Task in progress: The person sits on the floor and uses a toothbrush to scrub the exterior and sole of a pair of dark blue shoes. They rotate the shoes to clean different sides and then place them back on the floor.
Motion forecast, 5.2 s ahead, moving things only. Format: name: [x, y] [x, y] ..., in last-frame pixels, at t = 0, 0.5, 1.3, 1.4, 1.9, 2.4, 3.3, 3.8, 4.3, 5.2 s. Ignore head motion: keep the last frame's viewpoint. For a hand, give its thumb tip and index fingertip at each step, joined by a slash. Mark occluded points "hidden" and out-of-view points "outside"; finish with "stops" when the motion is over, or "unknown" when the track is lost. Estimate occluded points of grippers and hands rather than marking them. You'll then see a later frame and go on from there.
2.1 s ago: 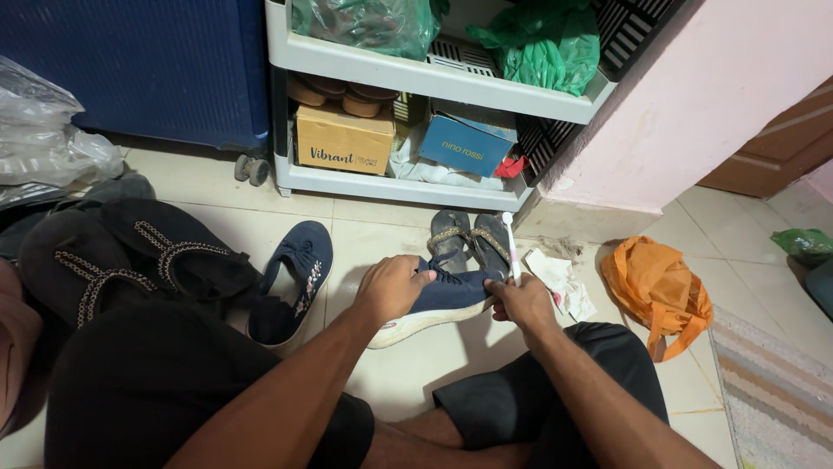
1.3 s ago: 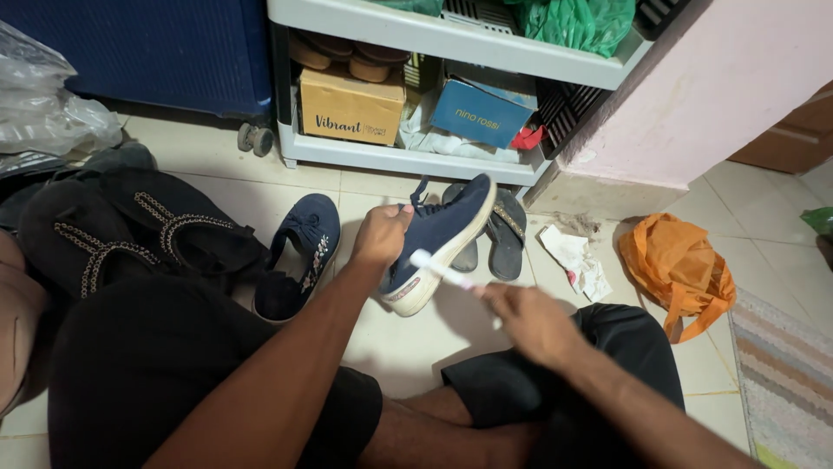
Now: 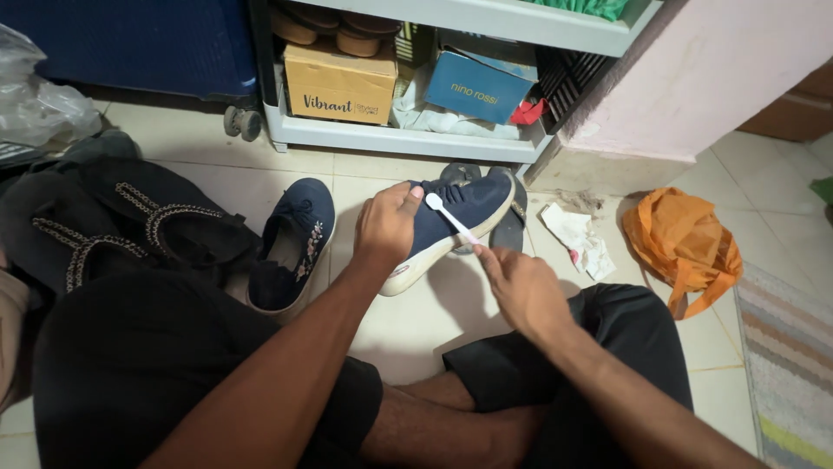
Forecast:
navy floral sneaker with white sole: [445, 224] [446, 219] [450, 227] [456, 226] [437, 215] [436, 215] [428, 212] [417, 256] stops
white and pink toothbrush: [466, 234] [499, 229] [541, 237] [555, 225] [540, 238] [555, 232] [557, 208] [501, 251] [512, 247] [521, 231]
left hand: [418, 186]/[417, 205] [416, 184]/[411, 205] [434, 195]/[427, 210] [435, 196]/[429, 207] [421, 181]/[414, 189] [417, 181]/[411, 192] [430, 209]/[426, 208] [464, 213]/[466, 188] [387, 209]/[415, 143] [413, 224]/[408, 212]
right hand: [489, 247]/[494, 254] [518, 241]/[525, 274] [558, 251]/[578, 304] [571, 238]/[583, 283] [556, 251]/[571, 285] [565, 245]/[577, 282] [568, 219]/[569, 260] [517, 256]/[535, 293] [527, 258]/[542, 296] [531, 244]/[524, 265]

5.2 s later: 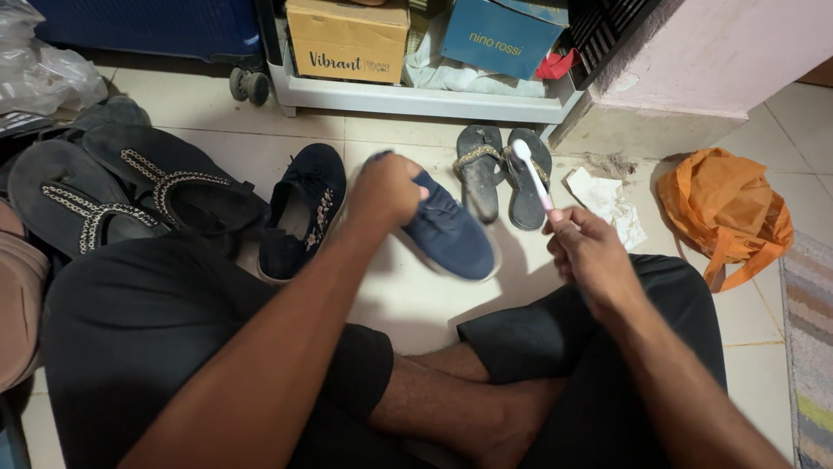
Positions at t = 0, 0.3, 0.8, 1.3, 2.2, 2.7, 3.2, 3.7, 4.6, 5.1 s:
navy floral sneaker with white sole: [435, 221] [412, 223] [416, 217] [424, 216] [430, 218] [433, 224] [434, 220] [443, 219] [444, 215] [471, 201]
white and pink toothbrush: [544, 198] [505, 222] [493, 196] [498, 189] [580, 154] [522, 192] [538, 183] [605, 139] [550, 137] [559, 135]
left hand: [426, 193]/[421, 179] [415, 158]/[418, 171] [427, 124]/[425, 154] [432, 124]/[458, 153] [436, 131]/[457, 167] [446, 137]/[456, 167] [445, 133]/[469, 157] [451, 139]/[459, 168] [419, 93]/[428, 171] [479, 158]/[484, 167]
right hand: [555, 212]/[547, 235] [520, 231]/[516, 244] [517, 207]/[520, 205] [525, 203]/[529, 189] [585, 163]/[590, 182] [542, 207]/[544, 212] [567, 207]/[569, 196] [617, 150]/[615, 172] [538, 169]/[552, 178] [509, 192]/[538, 166]

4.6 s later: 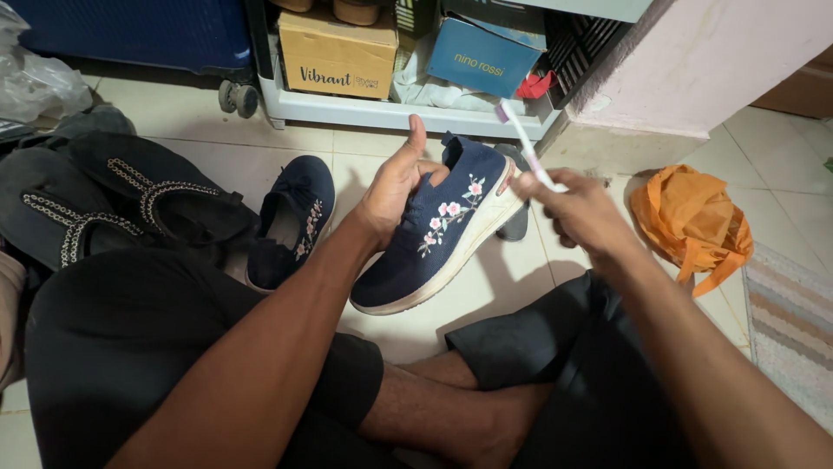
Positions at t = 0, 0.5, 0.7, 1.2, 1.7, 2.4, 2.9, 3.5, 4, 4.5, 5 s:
navy floral sneaker with white sole: [433, 228] [459, 215] [458, 213] [447, 208] [445, 210] [443, 215] [438, 225] [436, 228] [440, 232] [430, 223] [426, 205]
white and pink toothbrush: [531, 156] [540, 155] [541, 166] [564, 181] [511, 188] [501, 212] [512, 193] [522, 187] [511, 225] [508, 218] [508, 215]
left hand: [409, 114]/[417, 186] [466, 175]/[470, 184] [457, 151]/[470, 184] [420, 128]/[440, 165] [408, 117]/[445, 166] [401, 115]/[459, 181] [407, 124]/[455, 182] [415, 126]/[447, 173] [418, 126]/[448, 189] [400, 118]/[437, 171] [400, 105]/[450, 163]
right hand: [521, 186]/[534, 195] [494, 207]/[521, 183] [494, 218]/[527, 194] [577, 194]/[588, 190] [533, 208]/[550, 188] [514, 232]/[522, 217] [522, 203]/[530, 201] [545, 192]/[536, 202] [528, 225]/[530, 239] [533, 225]/[534, 240] [524, 227]/[511, 228]

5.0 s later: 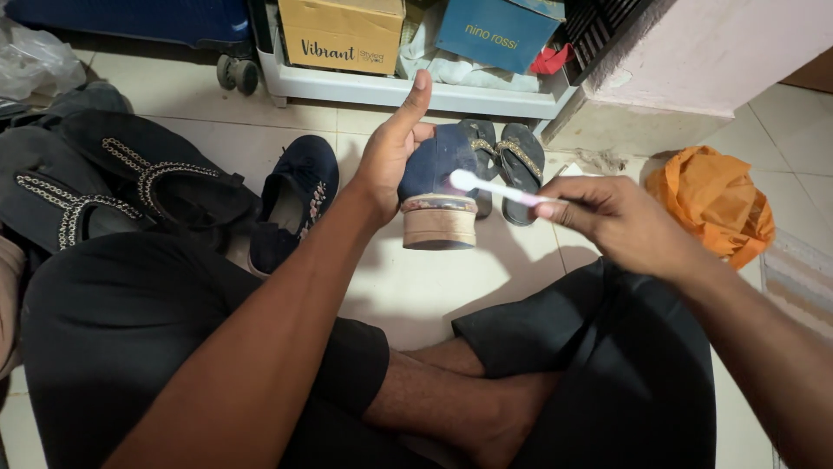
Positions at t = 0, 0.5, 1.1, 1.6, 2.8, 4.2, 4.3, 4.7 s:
white and pink toothbrush: [525, 198] [560, 154] [512, 204] [540, 183] [512, 216] [527, 224] [547, 216] [552, 219]
left hand: [414, 77]/[465, 141] [439, 93]/[468, 148] [428, 88]/[466, 160] [442, 96]/[444, 146] [436, 102]/[461, 142] [437, 93]/[464, 139] [441, 101]/[466, 146] [439, 98]/[461, 138]
right hand: [542, 212]/[527, 212] [569, 170]/[566, 177] [541, 219]/[542, 219] [560, 203]/[563, 200] [521, 234]/[535, 248] [542, 244]/[548, 249] [561, 235]/[565, 246] [562, 234]/[567, 246]

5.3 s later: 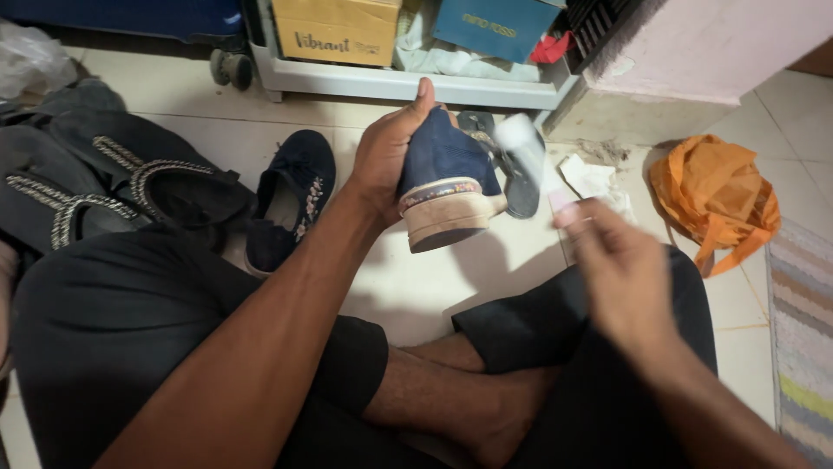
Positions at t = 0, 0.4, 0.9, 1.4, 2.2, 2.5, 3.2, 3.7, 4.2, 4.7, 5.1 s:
navy floral sneaker with white sole: [445, 180] [447, 178] [441, 172] [434, 168] [434, 171] [435, 170] [418, 213] [393, 210] [403, 214] [375, 199] [379, 176]
white and pink toothbrush: [554, 193] [541, 202] [522, 212] [545, 211] [544, 223] [528, 206] [522, 222] [506, 213] [502, 218] [490, 224] [481, 216]
left hand: [420, 80]/[450, 125] [421, 87]/[445, 124] [405, 84]/[431, 121] [391, 74]/[412, 116] [399, 76]/[406, 131] [398, 71]/[398, 131] [461, 186]/[434, 173] [418, 193]/[407, 174] [379, 222]/[380, 217] [446, 216]/[386, 182] [391, 187]/[343, 143]
right hand: [566, 218]/[556, 233] [549, 225]/[544, 241] [528, 229]/[533, 236] [554, 224]/[562, 234] [550, 234]/[559, 240] [533, 222]/[541, 227] [536, 225]/[511, 246] [507, 225]/[503, 239] [503, 234]/[502, 245] [493, 239]/[493, 251] [483, 230]/[484, 246]

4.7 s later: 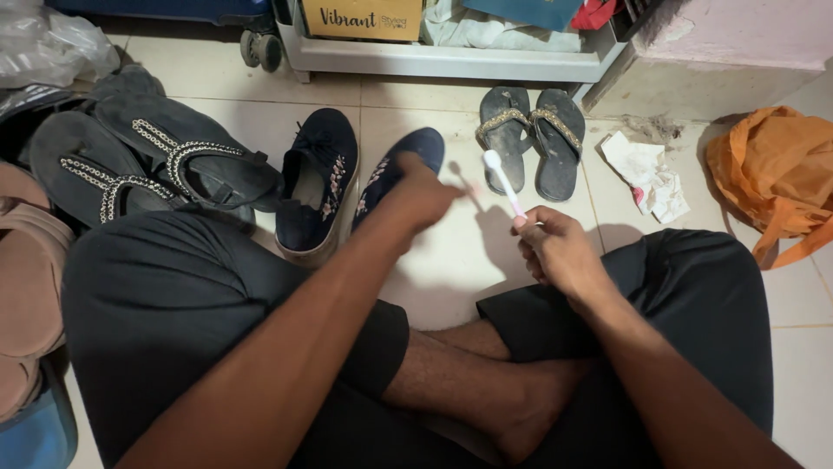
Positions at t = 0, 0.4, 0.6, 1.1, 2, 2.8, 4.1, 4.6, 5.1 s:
navy floral sneaker with white sole: [396, 180] [400, 156] [410, 159] [455, 151] [472, 133] [475, 124] [478, 133] [413, 171] [391, 158]
white and pink toothbrush: [515, 207] [506, 199] [508, 192] [525, 136] [552, 133] [539, 142] [552, 150] [572, 156] [544, 173]
left hand: [469, 198]/[408, 162] [411, 167]/[363, 121] [432, 166]/[375, 114] [444, 171]/[395, 84] [458, 169]/[400, 59] [455, 162]/[417, 48] [454, 162]/[442, 57] [431, 172]/[415, 119] [485, 166]/[451, 134]
right hand: [518, 223]/[518, 236] [507, 214]/[508, 230] [511, 208]/[508, 222] [525, 150]/[535, 163] [555, 150]/[544, 168] [577, 174]/[557, 167] [566, 168]/[558, 172] [589, 169]/[559, 185] [568, 184]/[541, 211]

